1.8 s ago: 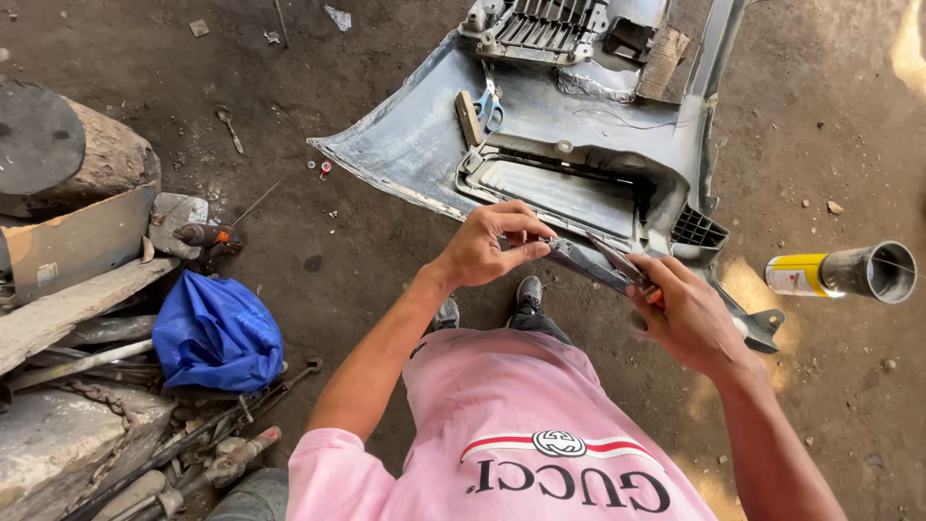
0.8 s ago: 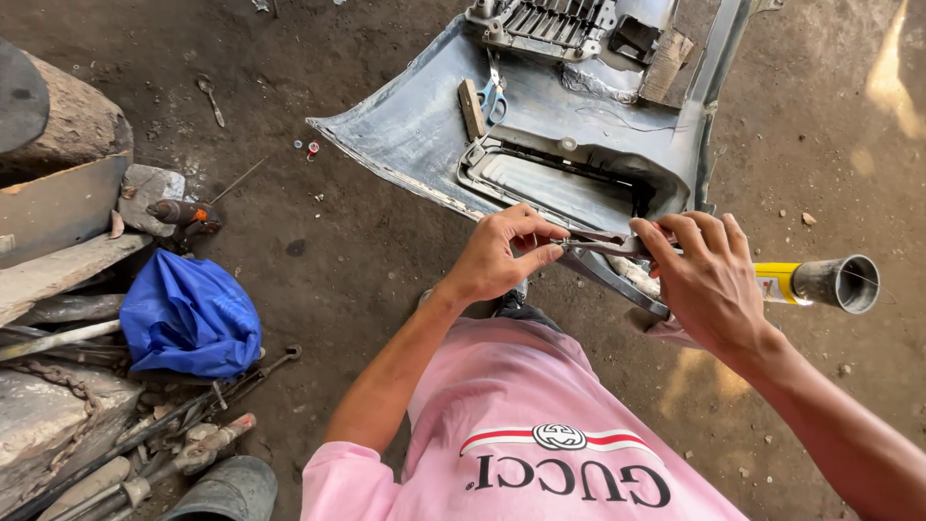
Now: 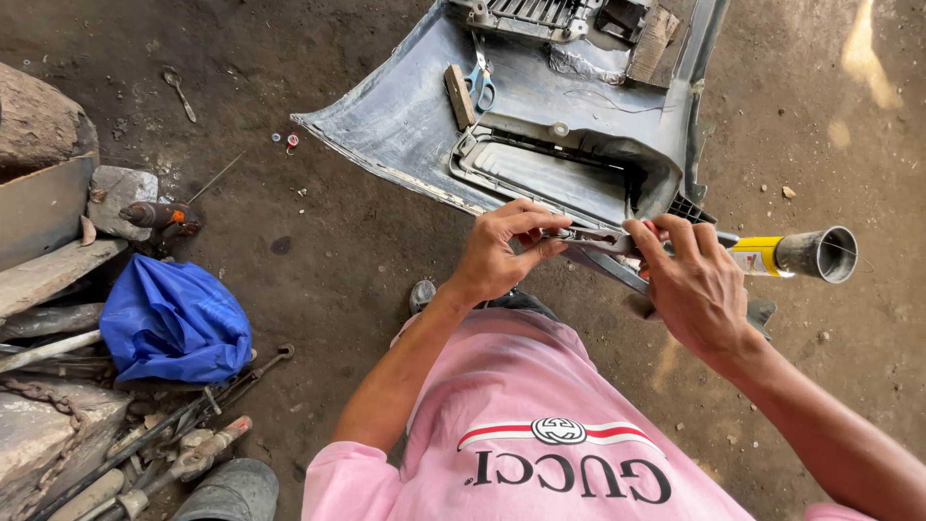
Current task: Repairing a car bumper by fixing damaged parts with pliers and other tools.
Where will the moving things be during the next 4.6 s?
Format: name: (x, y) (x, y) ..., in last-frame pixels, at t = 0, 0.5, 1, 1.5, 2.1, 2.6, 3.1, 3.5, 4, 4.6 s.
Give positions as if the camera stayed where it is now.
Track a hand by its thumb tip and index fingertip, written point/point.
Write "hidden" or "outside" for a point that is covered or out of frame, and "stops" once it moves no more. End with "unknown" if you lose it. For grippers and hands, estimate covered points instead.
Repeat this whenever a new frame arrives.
pliers with orange and black handles: (634, 243) (640, 244) (633, 252) (624, 239) (587, 201) (537, 204) (524, 204) (524, 182) (695, 114) (674, 194)
left hand: (563, 247)/(568, 222) (564, 249)/(569, 214) (559, 249)/(563, 219) (554, 250)/(556, 225) (561, 242)/(552, 218) (567, 250)/(552, 227) (568, 253)/(549, 221) (553, 254)/(534, 223) (423, 165)/(420, 135) outside
right hand: (655, 275)/(631, 222) (653, 261)/(646, 214) (619, 311)/(644, 238) (639, 252)/(617, 226) (585, 222)/(552, 202) (522, 212)/(518, 206) (503, 202)/(493, 197) (503, 176)/(497, 170) (686, 92)/(680, 82) (667, 182)/(666, 154)

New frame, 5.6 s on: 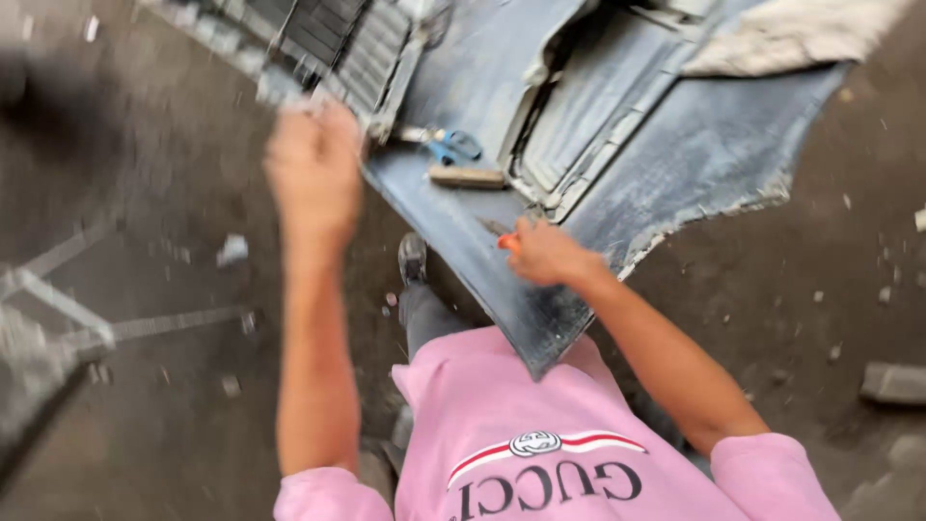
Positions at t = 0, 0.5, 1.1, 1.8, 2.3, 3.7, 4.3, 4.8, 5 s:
pliers with orange and black handles: (509, 239) hidden hidden (489, 188) stops
wooden-handled tool with metal tip: (467, 177) (467, 177) (467, 177) (467, 177) (467, 177) (652, 315) (661, 242) stops
right hand: (512, 258)/(518, 238) (450, 249)/(467, 226) (461, 205)/(472, 206) (459, 201)/(480, 194) (425, 122)/(431, 108) (668, 298)/(683, 282) (663, 232)/(686, 221) stops

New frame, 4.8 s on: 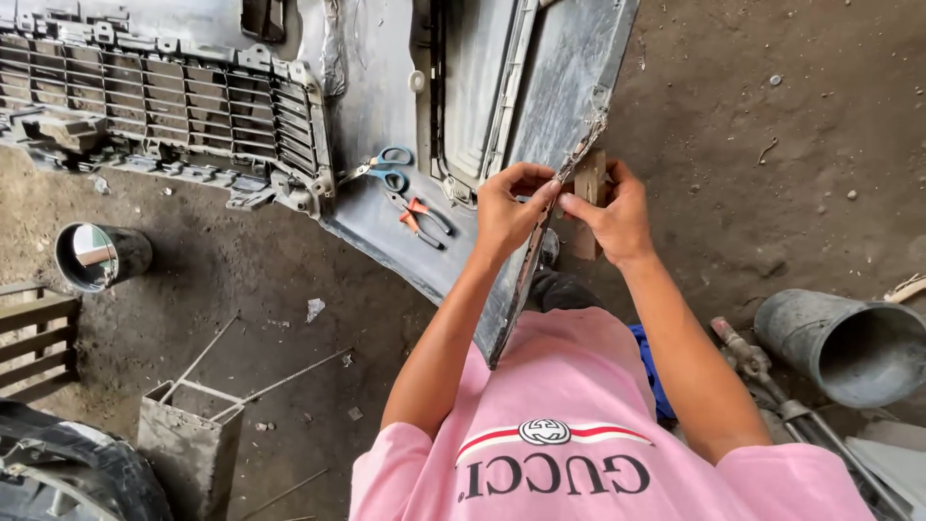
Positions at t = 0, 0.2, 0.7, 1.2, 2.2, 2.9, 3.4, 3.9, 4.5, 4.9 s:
left hand: (555, 184)/(551, 175) (555, 189)/(552, 182) (556, 198)/(555, 183) (521, 291)/(526, 265) (520, 292)/(525, 273) (522, 293)/(526, 276) (521, 293)/(525, 274) (573, 171)/(581, 149) (563, 179)/(573, 160) (551, 202)/(550, 183)
right hand: (565, 196)/(582, 172) (563, 198)/(580, 174) (545, 222)/(575, 185) (539, 223)/(568, 183) (547, 198)/(579, 176) (549, 187)/(577, 175) (551, 189)/(574, 178) (563, 193)/(578, 176) stops

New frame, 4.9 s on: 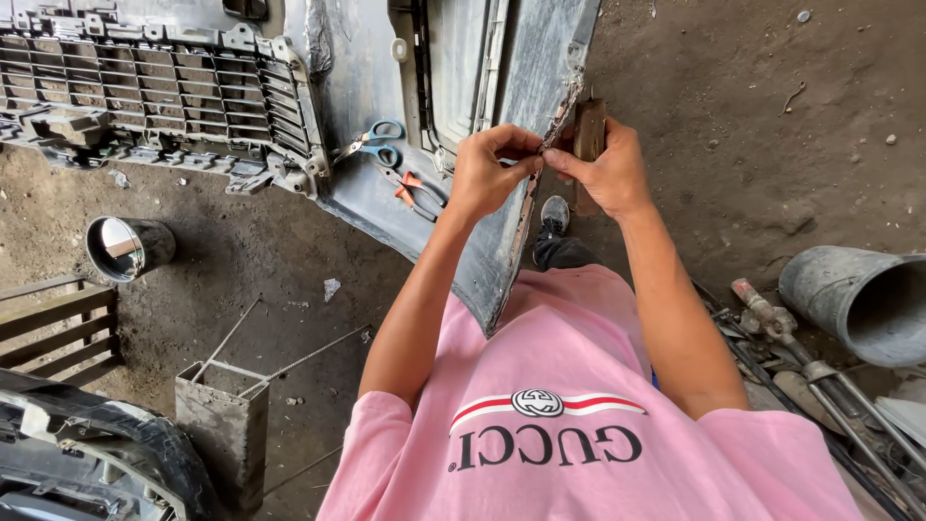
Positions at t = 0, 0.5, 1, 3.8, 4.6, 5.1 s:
wooden-handled tool with metal tip: (589, 149) (592, 159) (588, 167) (595, 172) stops
left hand: (539, 162)/(537, 143) (542, 162)/(538, 148) (545, 157)/(540, 146) (552, 165)/(554, 151) (556, 161)/(558, 157) (558, 168)/(556, 160)
right hand: (550, 154)/(565, 140) (556, 158)/(570, 146) (577, 171)/(573, 156) (592, 177)/(577, 149) stops

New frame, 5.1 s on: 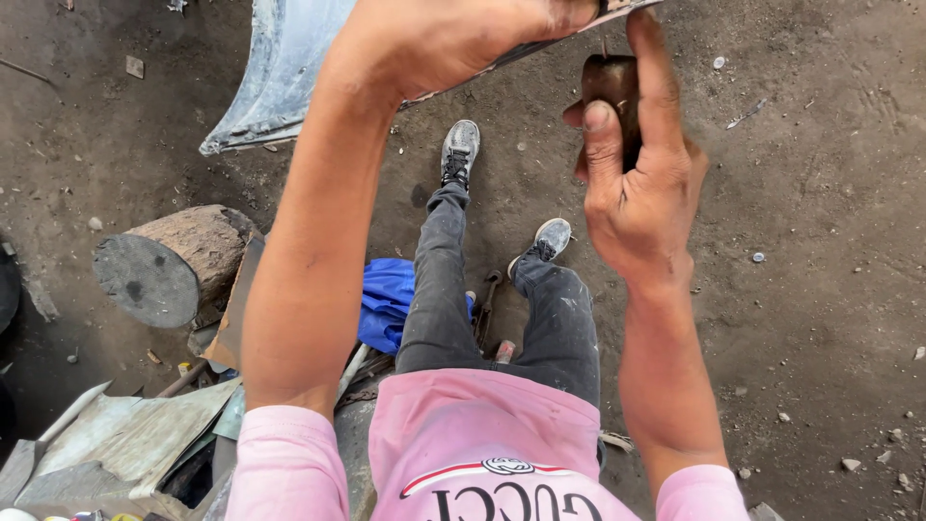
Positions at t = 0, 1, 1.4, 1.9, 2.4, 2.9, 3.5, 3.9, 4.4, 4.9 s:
wooden-handled tool with metal tip: (612, 104) (610, 101) (617, 91) (613, 150) (610, 76) (616, 72) (608, 75) (614, 150) (603, 69) (598, 55)
left hand: (575, 21)/(584, 16) (573, 18)/outside (573, 11)/outside (573, 3)/outside (573, 5)/outside (574, 6)/outside (567, 13)/outside (566, 16)/outside (563, 19)/outside (564, 11)/outside
right hand: (592, 103)/(643, 35) (591, 89)/(606, 77) (586, 88)/(600, 78) (615, 59)/(573, 82) (582, 66)/(613, 45) (580, 67)/(605, 66) (572, 72)/(602, 56) (596, 49)/(566, 81) (573, 61)/(599, 64) (562, 60)/(596, 58)

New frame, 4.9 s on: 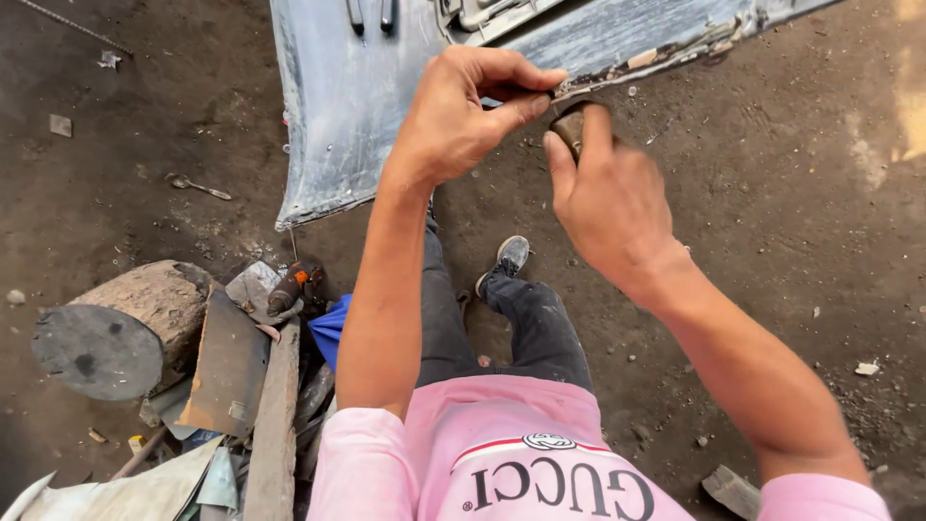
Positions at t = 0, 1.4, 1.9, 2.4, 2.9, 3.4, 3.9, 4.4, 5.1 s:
wooden-handled tool with metal tip: (573, 136) (601, 202) (592, 181) (598, 186) (609, 180) (601, 173) (580, 206) (567, 282) (543, 202)
left hand: (545, 106)/(557, 78) (566, 99)/(583, 74) (563, 128)/(574, 74) (553, 121)/(568, 84) (557, 117)/(567, 93) (562, 124)/(571, 92) (546, 131)/(557, 96) (551, 113)/(562, 74) (553, 98)/(557, 97)
right hand: (547, 141)/(571, 136) (588, 112)/(563, 134) (574, 198)/(620, 149) (614, 182)/(582, 165) (643, 155)/(578, 156) (579, 192)/(619, 126) (618, 196)/(546, 192) (558, 297)/(582, 255) (550, 188)/(573, 141)

